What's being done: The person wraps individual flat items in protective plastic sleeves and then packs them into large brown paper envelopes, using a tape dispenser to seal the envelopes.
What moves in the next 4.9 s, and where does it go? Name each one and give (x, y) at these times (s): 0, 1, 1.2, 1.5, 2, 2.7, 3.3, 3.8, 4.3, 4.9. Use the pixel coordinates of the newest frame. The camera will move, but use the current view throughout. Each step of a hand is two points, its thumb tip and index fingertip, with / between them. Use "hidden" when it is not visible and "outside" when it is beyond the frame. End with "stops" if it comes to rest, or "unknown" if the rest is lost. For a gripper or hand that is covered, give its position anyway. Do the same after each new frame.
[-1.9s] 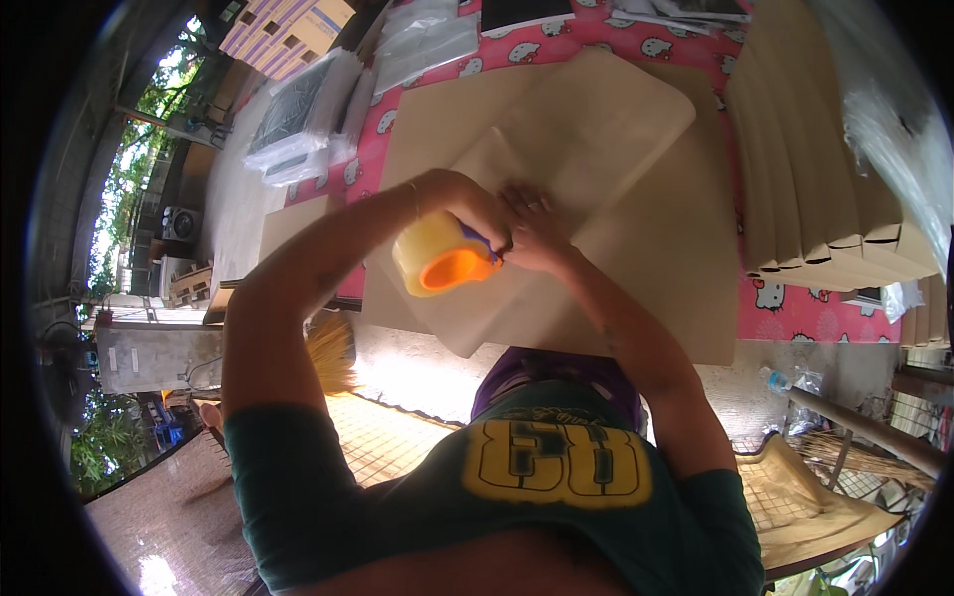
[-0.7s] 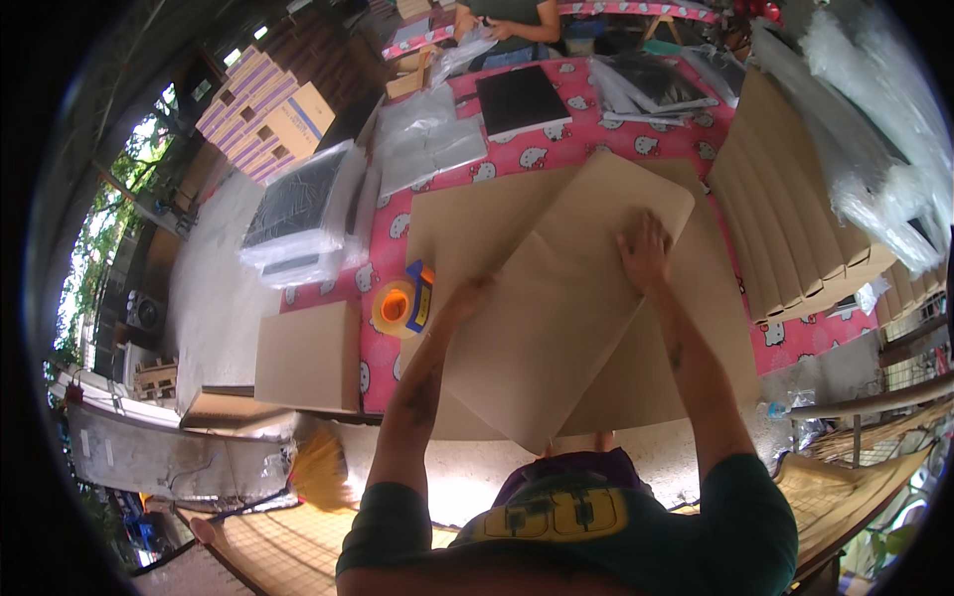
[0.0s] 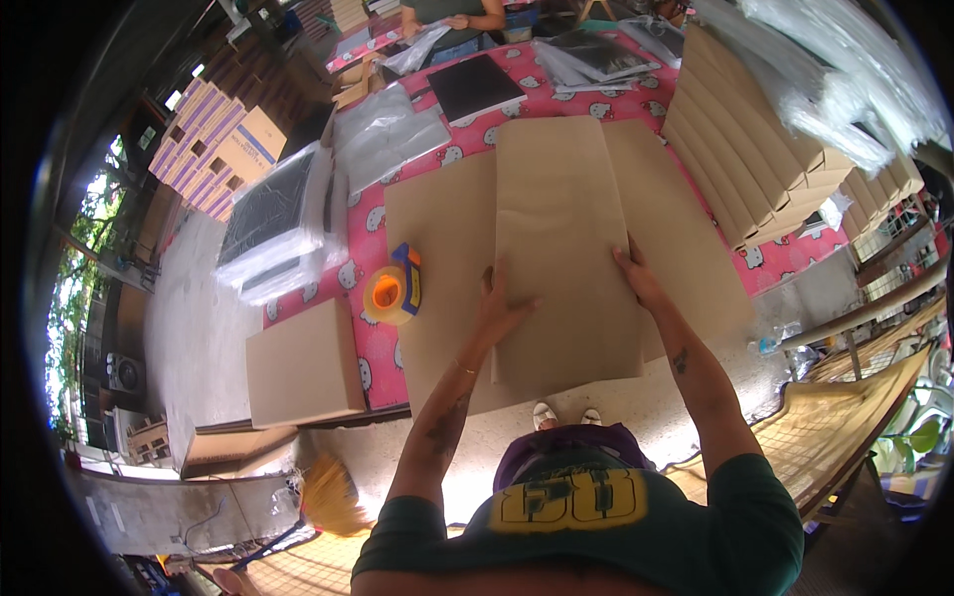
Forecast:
left hand: (539, 302)/(501, 258) (524, 279)/(510, 289) (518, 281)/(507, 287) (502, 348)/(504, 332) (517, 364)/(521, 339) (573, 406)/(561, 374) (592, 365)/(587, 358) (618, 342)/(599, 320) (603, 346)/(602, 319) (581, 349)/(595, 323)
right hand: (614, 247)/(622, 231) (508, 357)/(522, 336) (554, 342)/(567, 327) (563, 332)/(579, 316) (571, 335)/(583, 316) (569, 384)/(573, 361) (622, 327)/(608, 287) (616, 319)/(642, 275) (599, 359)/(608, 328) (631, 300)/(613, 309)

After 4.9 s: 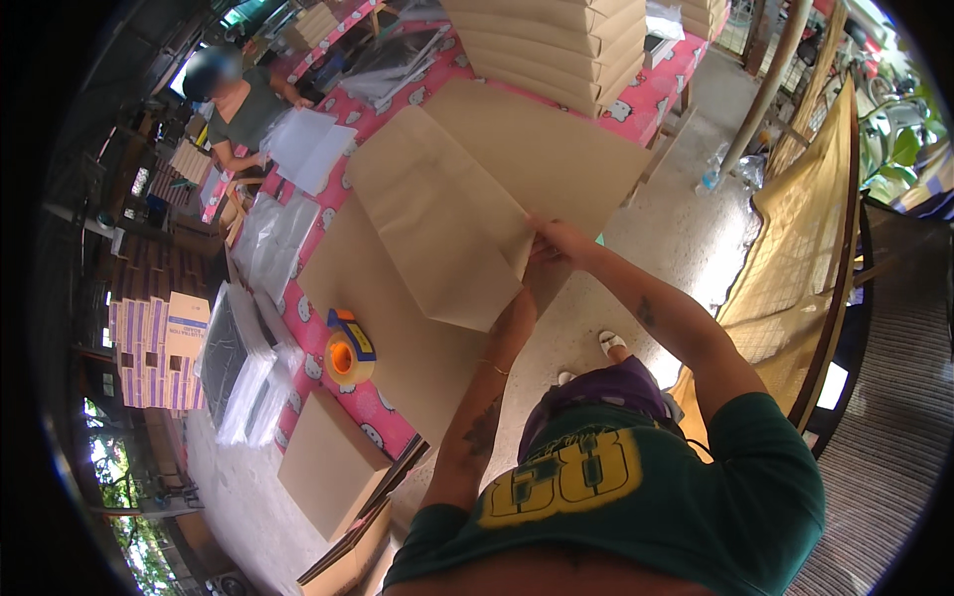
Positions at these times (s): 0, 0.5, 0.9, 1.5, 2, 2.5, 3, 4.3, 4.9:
brown paper-wrapped package: (440, 216) (454, 219) (435, 217) (431, 214) (438, 204) (443, 206) (444, 207) (434, 191) (438, 200)
left hand: (528, 291)/(523, 261) (543, 312)/(539, 294) (434, 307)/(450, 301) (469, 285)/(479, 282) (473, 306)/(486, 280) (484, 330)/(487, 297) (476, 324)/(475, 295) (474, 271)/(462, 272) (373, 310)/(340, 307)
right hand: (531, 220)/(526, 239) (533, 345)/(534, 364) (422, 294)/(414, 280) (437, 249)/(425, 233) (538, 286)/(506, 269) (533, 297)/(510, 267) (537, 288)/(512, 274) (495, 264)/(494, 229) (505, 260)/(540, 211)

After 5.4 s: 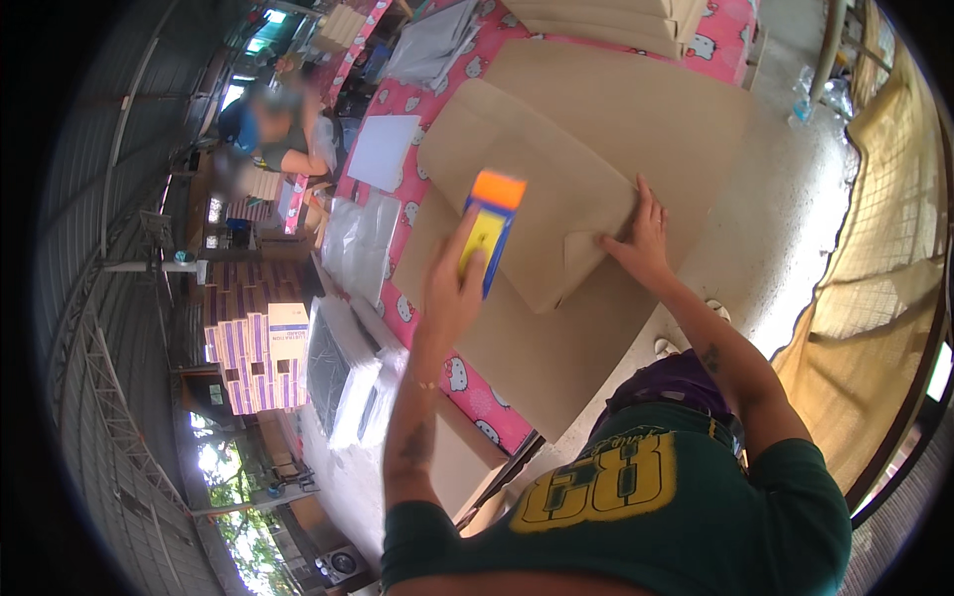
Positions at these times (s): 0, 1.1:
orange and blue tape dispenser: (484, 238) (486, 304)
left hand: (483, 252)/(472, 215) (516, 280)/(508, 278)
right hand: (603, 240)/(643, 178) (601, 234)/(622, 177)

